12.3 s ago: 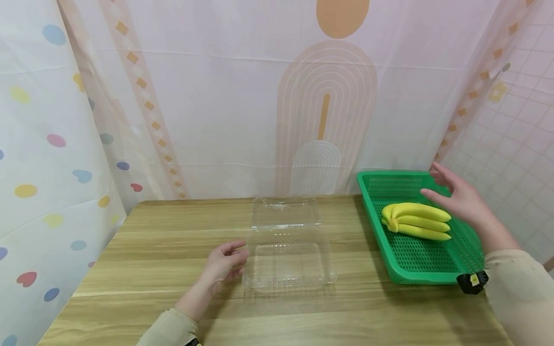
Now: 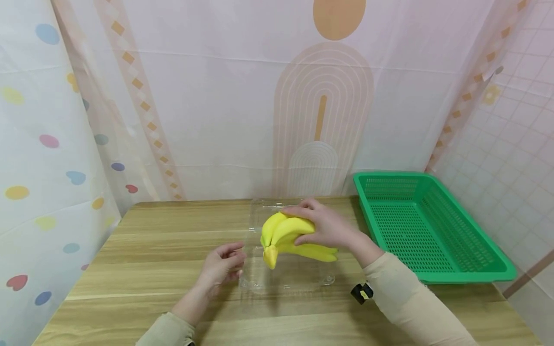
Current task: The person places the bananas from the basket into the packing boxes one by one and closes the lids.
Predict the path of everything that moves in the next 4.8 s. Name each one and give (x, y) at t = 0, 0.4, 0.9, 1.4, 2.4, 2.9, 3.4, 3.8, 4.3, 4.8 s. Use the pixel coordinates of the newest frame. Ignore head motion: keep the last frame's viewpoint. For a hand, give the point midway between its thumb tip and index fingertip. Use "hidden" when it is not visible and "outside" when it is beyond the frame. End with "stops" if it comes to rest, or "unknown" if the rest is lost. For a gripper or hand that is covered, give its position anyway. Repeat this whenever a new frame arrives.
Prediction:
bunch of yellow bananas: (293, 238) (288, 242) (285, 249) (283, 251) (281, 255) (282, 256) (282, 257) (282, 257) (283, 255) (285, 251)
right hand: (275, 227) (271, 233) (267, 238) (263, 240) (261, 243) (262, 244) (262, 245) (263, 245) (266, 244) (270, 238)

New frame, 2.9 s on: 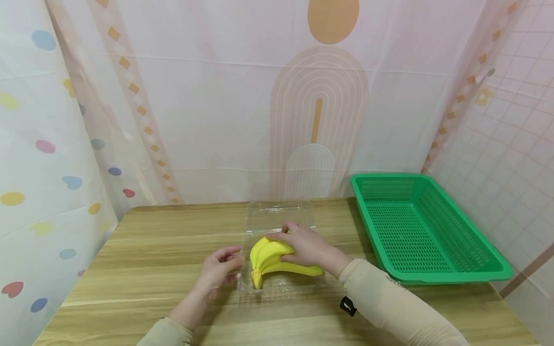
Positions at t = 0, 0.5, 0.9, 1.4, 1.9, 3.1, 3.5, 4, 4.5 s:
left hand: (231, 252) (231, 253) (231, 252) (231, 252) (231, 252) (222, 229) (221, 219) (222, 214) (222, 212)
right hand: (260, 247) (260, 248) (261, 248) (264, 247) (268, 241) (289, 213) (296, 206) (301, 201) (306, 204)

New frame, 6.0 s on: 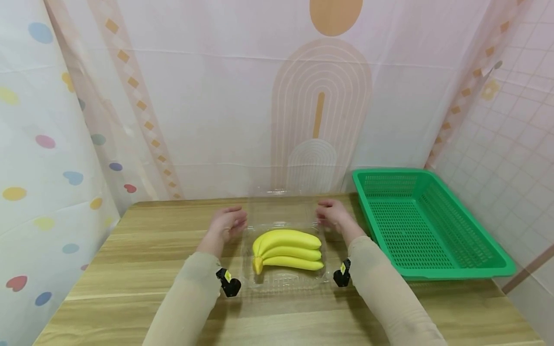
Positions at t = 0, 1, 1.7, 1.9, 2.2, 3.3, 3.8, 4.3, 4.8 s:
left hand: (231, 210) (233, 205) (231, 207) (229, 207) (228, 208) (227, 229) (226, 234) (228, 239) (228, 243)
right hand: (304, 206) (305, 201) (305, 201) (305, 201) (306, 201) (312, 225) (311, 231) (312, 239) (312, 241)

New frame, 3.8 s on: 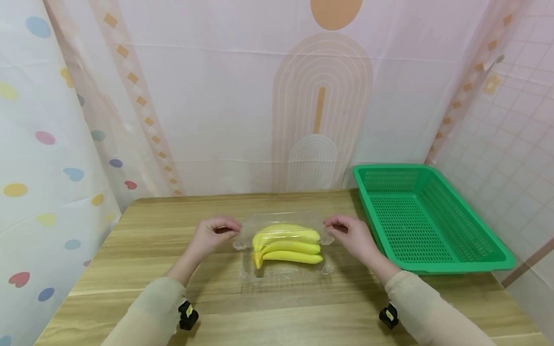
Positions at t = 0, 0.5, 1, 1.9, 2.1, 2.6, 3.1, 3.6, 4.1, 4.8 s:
left hand: (227, 231) (229, 236) (229, 240) (227, 238) (226, 244) (231, 261) (232, 266) stops
right hand: (312, 227) (313, 235) (313, 238) (313, 239) (314, 239) (314, 239) (314, 239) (316, 239) (315, 253) (314, 265)

